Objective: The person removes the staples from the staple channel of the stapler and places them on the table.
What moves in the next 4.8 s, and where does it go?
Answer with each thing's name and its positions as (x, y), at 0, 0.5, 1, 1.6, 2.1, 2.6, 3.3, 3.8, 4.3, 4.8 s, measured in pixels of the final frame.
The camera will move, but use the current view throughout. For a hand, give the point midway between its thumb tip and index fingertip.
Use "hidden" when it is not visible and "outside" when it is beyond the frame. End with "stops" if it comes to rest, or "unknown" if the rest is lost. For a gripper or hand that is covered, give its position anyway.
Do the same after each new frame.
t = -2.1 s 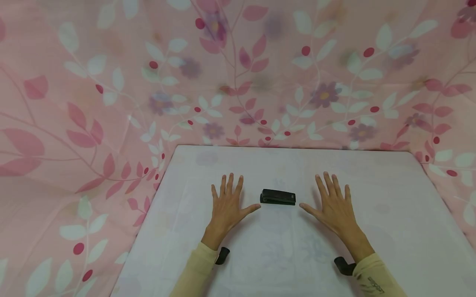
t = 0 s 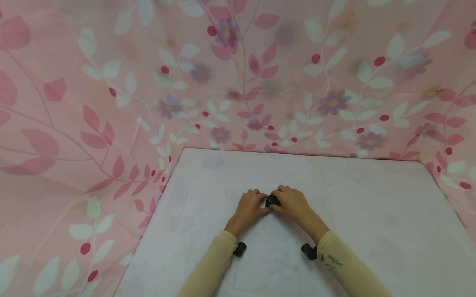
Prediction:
black stapler: (275, 200) (274, 200) (273, 200) (285, 205) (287, 205) stops
right hand: (270, 202) (270, 202) (270, 202) (281, 195) (299, 195) (323, 201) (331, 209) (331, 210) (331, 209) (306, 200)

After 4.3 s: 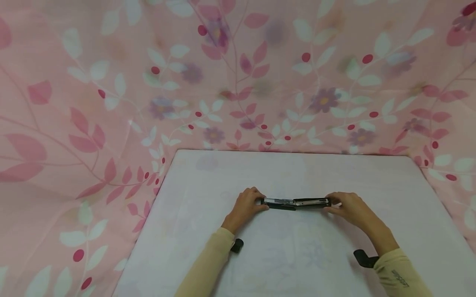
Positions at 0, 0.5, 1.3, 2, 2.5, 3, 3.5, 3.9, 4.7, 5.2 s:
black stapler: (289, 204) (286, 203) (274, 203) (274, 203) stops
right hand: (325, 205) (300, 197) (275, 207) (273, 205) (273, 204) (272, 204) (274, 206) (272, 204) (269, 199) (267, 199)

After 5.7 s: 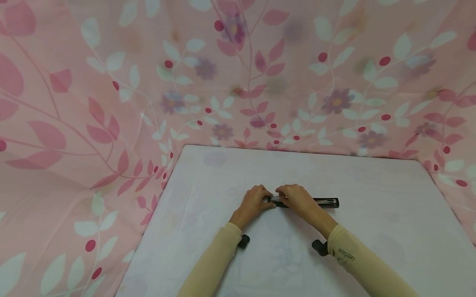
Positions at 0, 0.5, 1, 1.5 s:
black stapler: (280, 203) (287, 203) (295, 203) (296, 202)
silver strip of staples: (277, 198) (289, 202) (303, 223) (304, 225)
right hand: (277, 197) (290, 202) (306, 223) (308, 226)

